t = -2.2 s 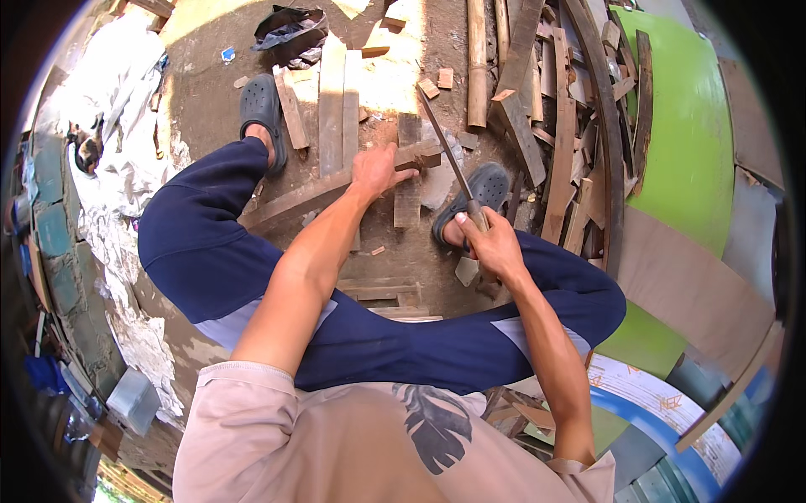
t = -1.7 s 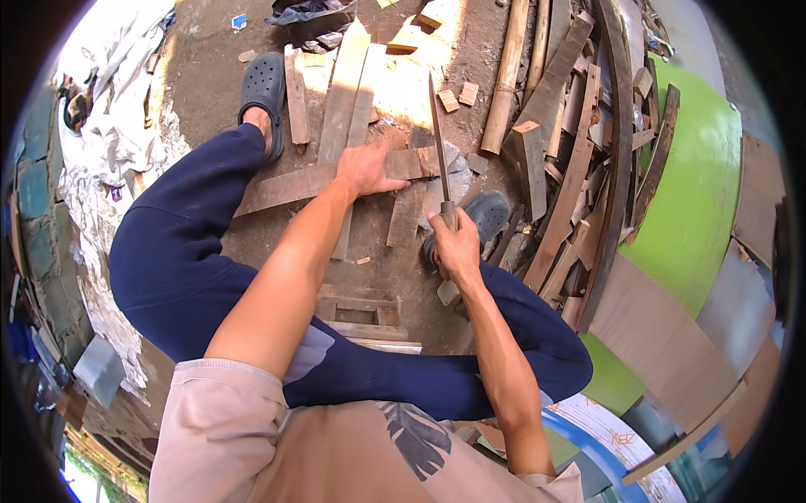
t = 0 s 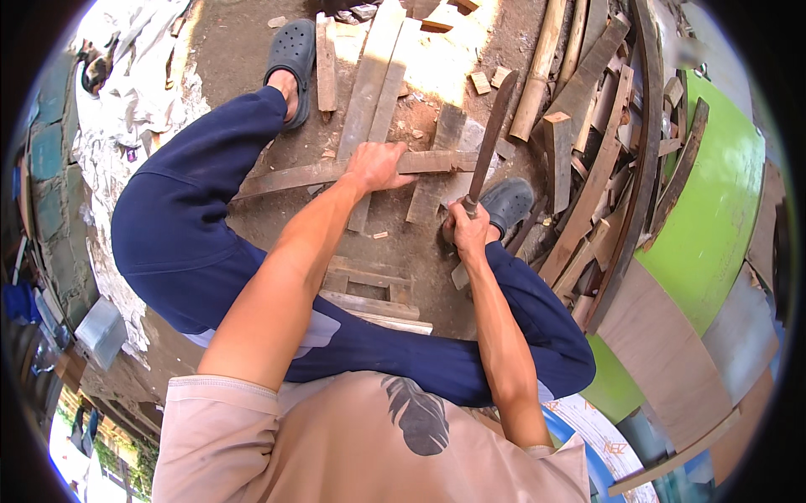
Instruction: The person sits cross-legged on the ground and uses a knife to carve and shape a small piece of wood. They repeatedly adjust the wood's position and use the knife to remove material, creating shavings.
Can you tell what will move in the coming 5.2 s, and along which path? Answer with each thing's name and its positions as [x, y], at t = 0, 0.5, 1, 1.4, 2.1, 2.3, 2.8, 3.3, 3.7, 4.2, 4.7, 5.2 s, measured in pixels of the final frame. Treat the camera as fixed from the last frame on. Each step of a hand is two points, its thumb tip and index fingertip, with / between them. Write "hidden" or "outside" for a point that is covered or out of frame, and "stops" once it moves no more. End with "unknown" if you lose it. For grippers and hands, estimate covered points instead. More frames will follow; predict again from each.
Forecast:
machete with wooden handle: [487, 145] [473, 136] [483, 143] [496, 133] [456, 146] [495, 137] [455, 155] [456, 153] [453, 146] [489, 131] [446, 137] [469, 119]
long notched wooden plank: [340, 171] [338, 167] [337, 166] [339, 164] [336, 163] [337, 164] [343, 157] [353, 163] [345, 163] [344, 158] [344, 158] [339, 148]
left hand: [412, 180]/[397, 153] [411, 176]/[393, 148] [410, 175]/[394, 147] [410, 173]/[392, 145] [410, 172]/[392, 143] [409, 173]/[392, 145] [428, 159]/[426, 132] [449, 156]/[443, 150] [419, 174]/[402, 145] [420, 173]/[398, 145] [419, 174]/[396, 139] [415, 167]/[398, 130]
right hand: [448, 202]/[450, 210] [449, 195]/[449, 204] [449, 203]/[450, 212] [451, 196]/[452, 206] [440, 205]/[440, 214] [451, 197]/[452, 206] [439, 202]/[442, 209] [439, 209]/[443, 217] [441, 206]/[446, 215] [449, 191]/[450, 199] [439, 197]/[439, 207] [449, 184]/[449, 184]

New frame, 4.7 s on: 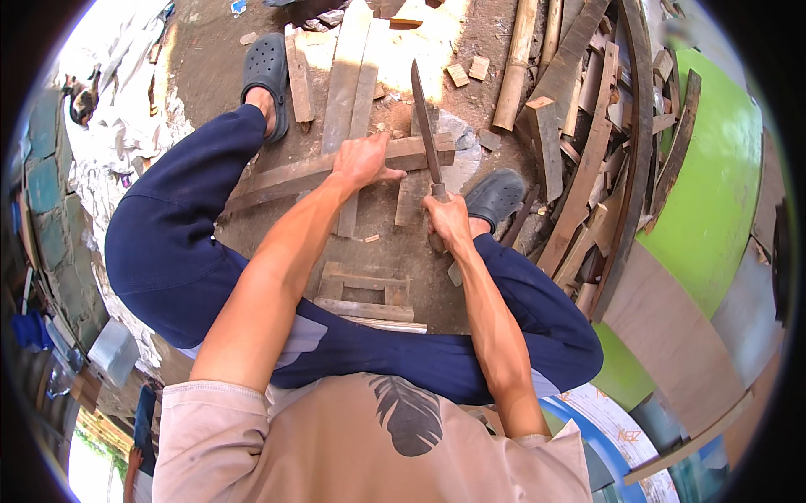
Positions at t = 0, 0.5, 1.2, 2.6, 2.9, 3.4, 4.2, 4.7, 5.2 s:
machete with wooden handle: [428, 136] [449, 115] [437, 128] [429, 127] [432, 127] [461, 108] [429, 125] [434, 120] [440, 114]
left hand: [404, 177]/[378, 143] [399, 170]/[380, 133] [400, 169]/[379, 136] [401, 164]/[388, 127] stops
right hand: [426, 198]/[428, 207] [433, 184]/[435, 184] [433, 182]/[436, 188] [429, 184]/[434, 191] [428, 185]/[429, 194] [434, 179]/[432, 184] [427, 188]/[428, 193] [425, 184]/[428, 186] [429, 180]/[429, 186]

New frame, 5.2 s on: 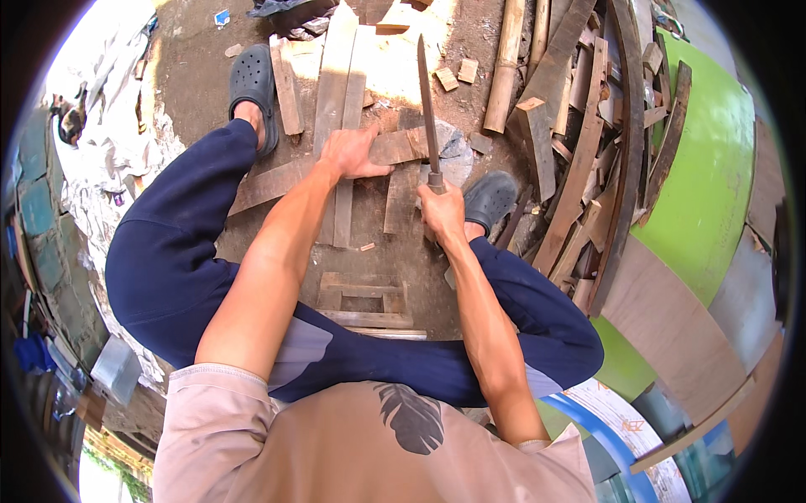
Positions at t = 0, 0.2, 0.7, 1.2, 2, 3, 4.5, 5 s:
machete with wooden handle: [429, 119] [413, 134] [439, 115] [417, 128] [451, 116] [419, 144] [485, 171] [486, 168]
long notched wooden plank: [315, 169] [316, 170] [314, 166] [312, 169] [310, 168] [307, 173] [363, 210] [363, 210]
grey stone chunk: [448, 138] [448, 138] [448, 138] [448, 138] [448, 138] [448, 138] [443, 142] [424, 139]
left hand: [389, 170]/[371, 134] [387, 171]/[370, 136] [385, 168]/[367, 134] [383, 168]/[367, 129] [380, 169]/[363, 133] [383, 171]/[375, 133] [424, 146]/[417, 117] [420, 131]/[411, 103]
right hand: [421, 187]/[422, 192] [416, 196]/[420, 205] [418, 184]/[417, 184] [415, 195]/[416, 199] [416, 190]/[416, 197] [420, 200]/[421, 209] [470, 187]/[477, 188] [465, 189]/[470, 195]

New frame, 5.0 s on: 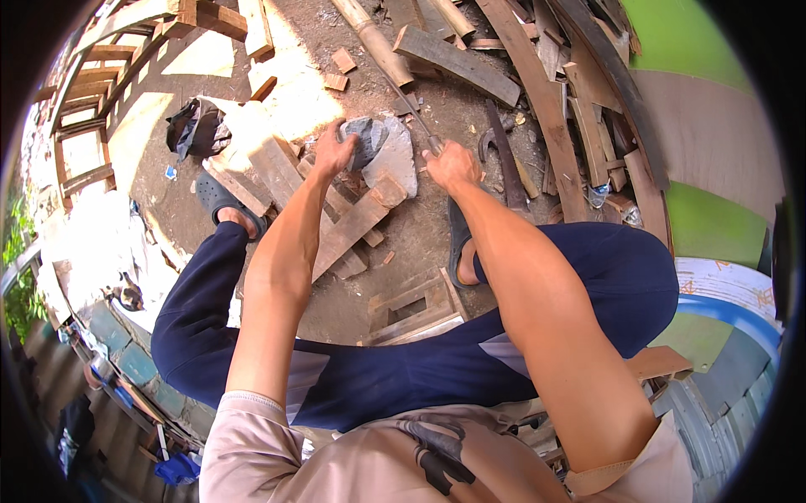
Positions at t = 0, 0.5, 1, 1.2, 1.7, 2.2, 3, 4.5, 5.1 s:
machete with wooden handle: [418, 123] [448, 130] [445, 130] [448, 134] [446, 132] [452, 126] [460, 138] stops
long notched wooden plank: [335, 241] [335, 241] [335, 241] [335, 241] [335, 241] [335, 241] [317, 259] [282, 266] [303, 257]
hand saw: [506, 157] [506, 157] [506, 157] [506, 157] [506, 157] [506, 157] [512, 163] [371, 203] [391, 154]
grey stone chunk: [360, 141] [364, 136] [353, 165] [357, 161] [350, 171] [355, 156] [357, 143] stops
small grey stone fragment: hidden hidden [373, 143] [374, 142] [353, 114] [334, 72] stops
left hand: [359, 136]/[341, 119] [379, 131]/[347, 118] [366, 151]/[339, 138] [371, 142]/[355, 127] [366, 120]/[351, 111] [368, 164]/[341, 136] [393, 208]/[373, 186] [354, 194]/[338, 169] [338, 157]/[308, 149]
right hand: [426, 154]/[440, 154] [459, 176]/[476, 176] [454, 177]/[471, 178] [454, 181]/[470, 180] [450, 184]/[466, 181] [461, 169]/[480, 165] [504, 210]/[529, 203] [437, 230]/[434, 195] [455, 213]/[450, 174]

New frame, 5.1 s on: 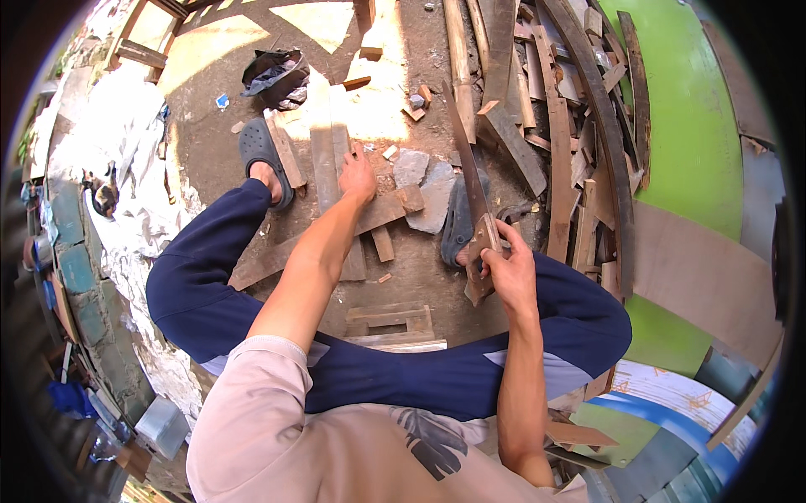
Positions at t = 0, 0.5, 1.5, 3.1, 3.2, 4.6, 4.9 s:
long notched wooden plank: [346, 226] [346, 226] [346, 226] [324, 250] [328, 249] [311, 233] [324, 224]
hand saw: [472, 189] [446, 162] [400, 176] [447, 180] [456, 188] [405, 277] [401, 276]
short wooden block: [373, 214] [369, 205] [400, 205] [419, 204] stops
left hand: [378, 173]/[354, 153] [375, 179]/[359, 154] [400, 180]/[394, 168] [395, 232]/[381, 188] [391, 231]/[380, 188] [378, 226]/[375, 192] [396, 220]/[392, 183]
right hand: [484, 254]/[488, 224] [451, 216]/[460, 189] [430, 238]/[422, 209] [455, 216]/[468, 187] [453, 216]/[467, 189] [434, 306]/[446, 273] [423, 310]/[434, 275]

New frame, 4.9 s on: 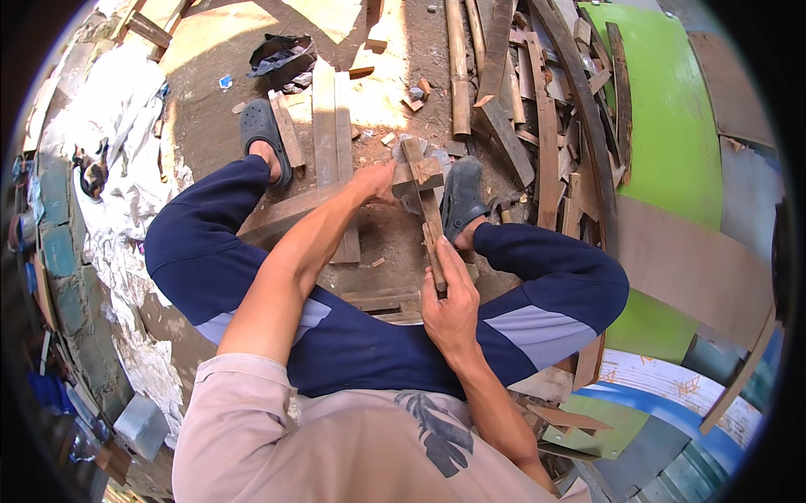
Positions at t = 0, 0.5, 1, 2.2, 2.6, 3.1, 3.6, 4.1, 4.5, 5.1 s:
hand saw: [424, 220] [421, 223] [415, 222] [416, 226] [415, 211] [415, 216] [412, 187] [417, 223] [422, 230] [415, 224]
left hand: [391, 204]/[388, 168] [383, 208]/[383, 170] [380, 204]/[376, 166] [380, 202]/[371, 168] [379, 207]/[370, 173] [379, 209]/[370, 176] [381, 206]/[372, 172] stops
right hand: [431, 275]/[442, 239] [426, 286]/[437, 253] [418, 286]/[434, 255] [410, 287]/[428, 242] [415, 270]/[430, 227] [417, 278]/[431, 232] [409, 253]/[423, 213] [417, 277]/[429, 231] [419, 287]/[433, 240] [419, 284]/[430, 237]

